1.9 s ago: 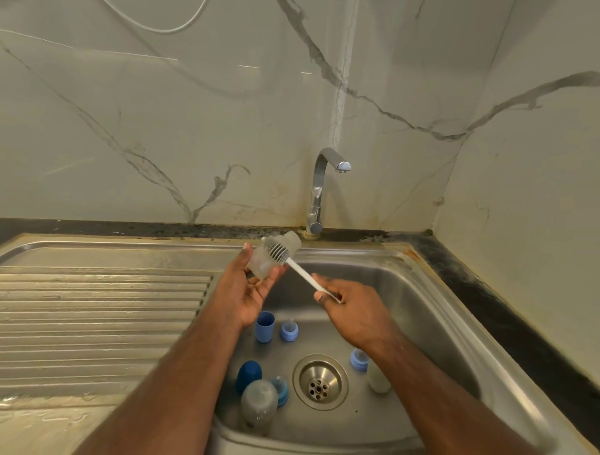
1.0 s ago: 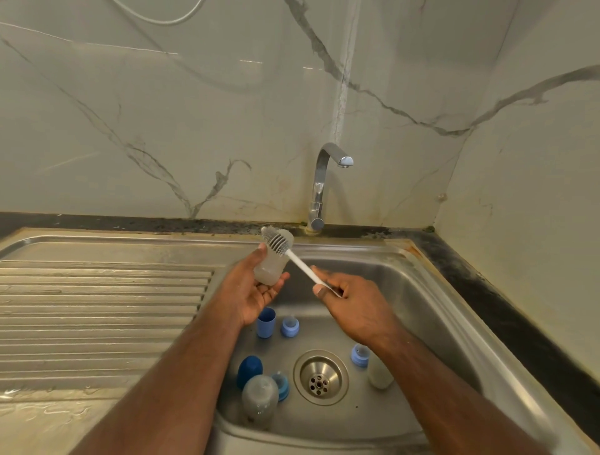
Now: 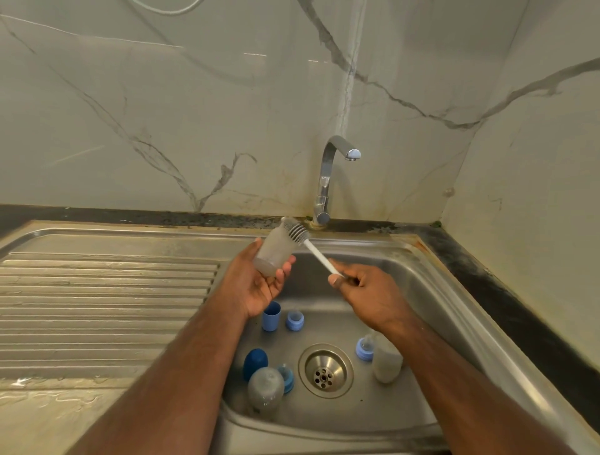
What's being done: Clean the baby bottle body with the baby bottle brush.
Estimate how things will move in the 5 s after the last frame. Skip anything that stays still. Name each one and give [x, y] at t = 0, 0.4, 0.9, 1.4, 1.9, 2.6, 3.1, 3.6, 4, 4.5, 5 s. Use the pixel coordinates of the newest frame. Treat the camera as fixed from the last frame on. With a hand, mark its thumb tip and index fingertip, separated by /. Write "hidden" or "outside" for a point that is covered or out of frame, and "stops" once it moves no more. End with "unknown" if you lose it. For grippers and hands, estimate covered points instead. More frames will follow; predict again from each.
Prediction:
white bottle brush with grey handle: [332, 269] [339, 265] [322, 274] [332, 272] [319, 273] [318, 280] [322, 279] [318, 279] [320, 277] [327, 274] [328, 272]
plain translucent baby bottle: [277, 248] [288, 247] [282, 253] [284, 247] [288, 257] [286, 263] [288, 263] [281, 259] [285, 261] [297, 263] [293, 264]
left hand: [260, 241]/[282, 259] [279, 246]/[286, 247] [283, 250]/[274, 236] [282, 253]/[276, 230] [286, 254]/[283, 235] [284, 254]/[280, 241] [290, 248]/[284, 235] [294, 254]/[277, 236] [297, 255]/[281, 237] [311, 262]/[291, 236] [312, 260]/[291, 245]
right hand: [330, 275]/[326, 257] [339, 268]/[335, 254] [321, 277]/[319, 256] [331, 273]/[328, 257] [320, 276]/[315, 259] [319, 281]/[309, 273] [323, 282]/[313, 269] [318, 280]/[308, 267] [320, 279]/[310, 270] [326, 276]/[315, 271] [327, 276]/[319, 278]

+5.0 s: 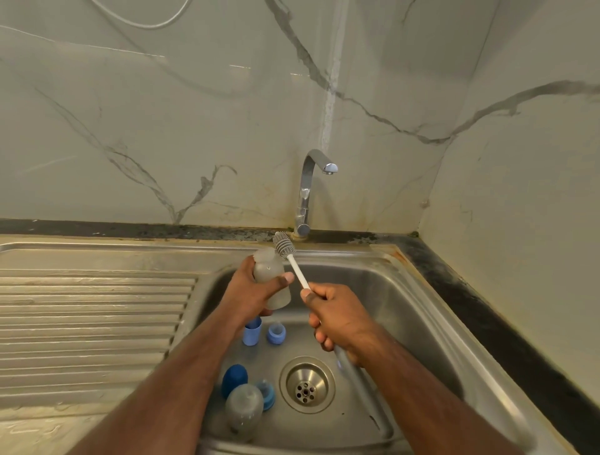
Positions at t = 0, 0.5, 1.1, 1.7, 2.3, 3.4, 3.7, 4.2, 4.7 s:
white bottle brush with grey handle: [306, 285] [307, 287] [296, 288] [301, 291] [306, 283] [310, 289] [308, 290] [309, 291] [318, 287]
plain translucent baby bottle: [272, 277] [274, 271] [270, 280] [262, 279] [264, 268] [272, 278] [266, 274] [259, 271] [278, 278]
left hand: [291, 272]/[270, 257] [287, 272]/[269, 250] [283, 274]/[267, 254] [279, 275]/[261, 253] [264, 263]/[259, 250] [270, 293]/[263, 256] [269, 288]/[252, 255] [269, 275]/[249, 257] [289, 289]/[272, 261]
right hand: [305, 289]/[296, 291] [307, 290]/[299, 270] [296, 290]/[292, 265] [303, 292]/[296, 268] [305, 286]/[300, 264] [315, 290]/[307, 269] [312, 291]/[304, 269] [313, 292]/[305, 270] [321, 288]/[316, 267]

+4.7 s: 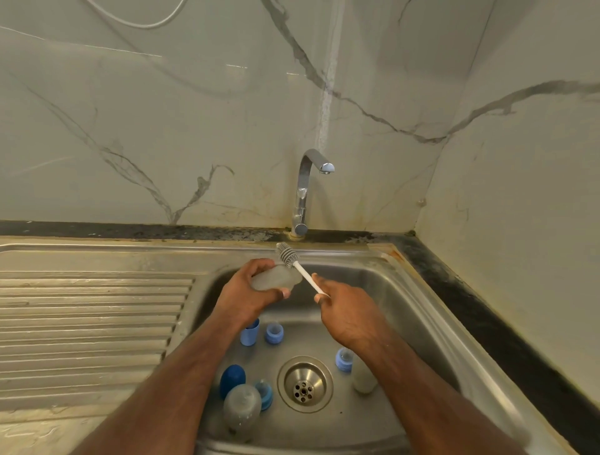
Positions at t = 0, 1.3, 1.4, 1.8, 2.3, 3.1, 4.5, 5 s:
white bottle brush with grey handle: [316, 287] [299, 287] [309, 285] [305, 289] [301, 288] [305, 285] [350, 285] [347, 286]
plain translucent baby bottle: [276, 278] [264, 276] [265, 276] [258, 270] [261, 269] [258, 261] [318, 311] [309, 317]
left hand: [287, 289]/[270, 261] [275, 285]/[260, 256] [276, 284]/[259, 254] [270, 279]/[251, 243] [274, 272]/[244, 258] [246, 253]/[251, 260] [316, 326]/[306, 297] [307, 332]/[298, 303]
right hand: [319, 288]/[313, 266] [305, 290]/[298, 269] [311, 284]/[304, 265] [305, 292]/[298, 272] [302, 291]/[297, 270] [306, 287]/[301, 266] [351, 286]/[343, 284] [349, 289]/[343, 288]

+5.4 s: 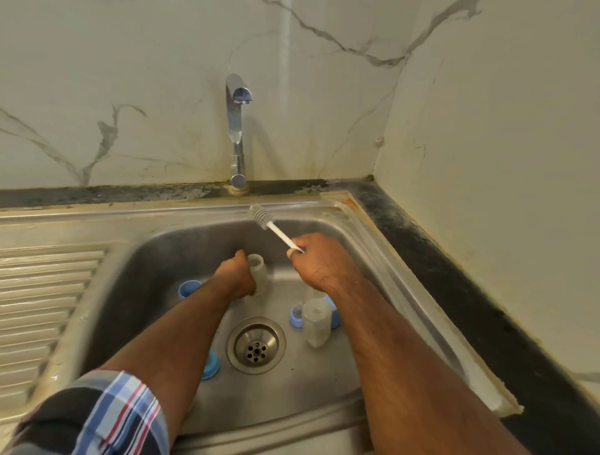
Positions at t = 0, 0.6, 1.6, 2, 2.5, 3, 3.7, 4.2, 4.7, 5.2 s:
white bottle brush with grey handle: [292, 245] [263, 273] [258, 278] [251, 259] [248, 260] [237, 260] [220, 270] [212, 265] [193, 258] [195, 263]
plain translucent baby bottle: [257, 274] [240, 288] [240, 288] [240, 288] [240, 288] [240, 288] [240, 288] [240, 288] hidden hidden
translucent baby bottle with cartoon print: [165, 391] [165, 391] [157, 303] [175, 249] [151, 235] [151, 234] [160, 233] [142, 231] stops
left hand: [254, 291]/[243, 262] [175, 304]/[178, 287] [169, 272]/[176, 258] [169, 229]/[170, 232] [148, 223]/[152, 231] [149, 220]/[154, 228] [154, 221]/[162, 222] [139, 222]/[145, 223] [140, 224]/[142, 221] [136, 225]/[140, 219]
right hand: [293, 246]/[287, 253] [275, 284]/[258, 278] [271, 287]/[253, 276] [250, 264]/[246, 246] [249, 263]/[236, 243] [240, 259]/[224, 236] [218, 276]/[206, 253] [218, 269]/[203, 241] [214, 273]/[196, 241] [210, 280]/[192, 245]

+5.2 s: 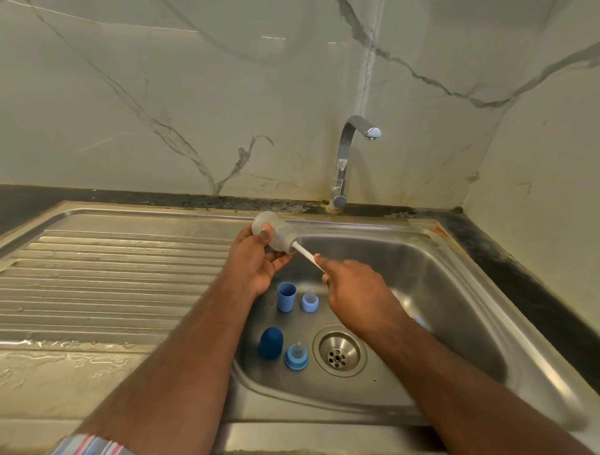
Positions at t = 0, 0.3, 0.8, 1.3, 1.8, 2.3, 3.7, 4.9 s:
white bottle brush with grey handle: [316, 264] [319, 278] [318, 276] [324, 281] [320, 285] [314, 274] [312, 266] [329, 270]
translucent baby bottle with cartoon print: [276, 232] [278, 231] [277, 228] [262, 223] [268, 232] [273, 225] [278, 228] [260, 231]
left hand: [271, 228]/[269, 224] [271, 229]/[270, 222] [271, 228]/[268, 218] [255, 221]/[255, 217] [274, 226]/[269, 228] [269, 223]/[273, 225] [281, 228]/[266, 219] [269, 228]/[246, 225]
right hand: [328, 279]/[314, 249] [321, 276]/[310, 256] [321, 277]/[310, 254] [323, 280]/[310, 261] [318, 284]/[308, 265] [313, 277]/[303, 254] [319, 270]/[307, 246] [331, 272]/[319, 249]

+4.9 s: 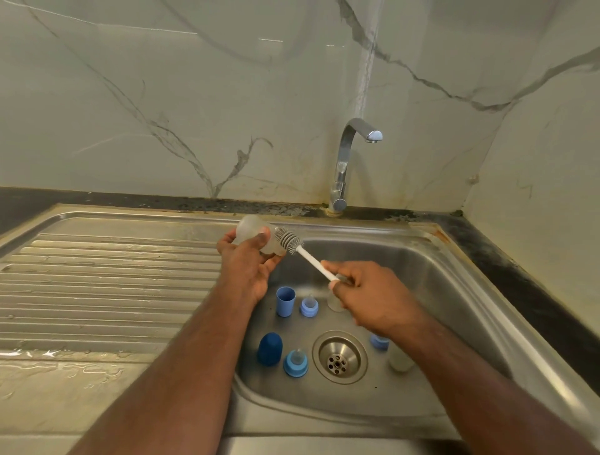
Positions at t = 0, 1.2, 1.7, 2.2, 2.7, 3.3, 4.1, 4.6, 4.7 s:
translucent baby bottle with cartoon print: [260, 235] [259, 229] [264, 236] [290, 236] [291, 236] [290, 236] [287, 242] [290, 240] [288, 237]
left hand: [268, 232]/[245, 228] [271, 230]/[261, 222] [270, 229]/[266, 230] [293, 232]/[292, 228] [295, 233]/[291, 225] [292, 233]/[287, 226] [287, 244]/[289, 233] [296, 238]/[292, 240] [293, 237]/[291, 240]

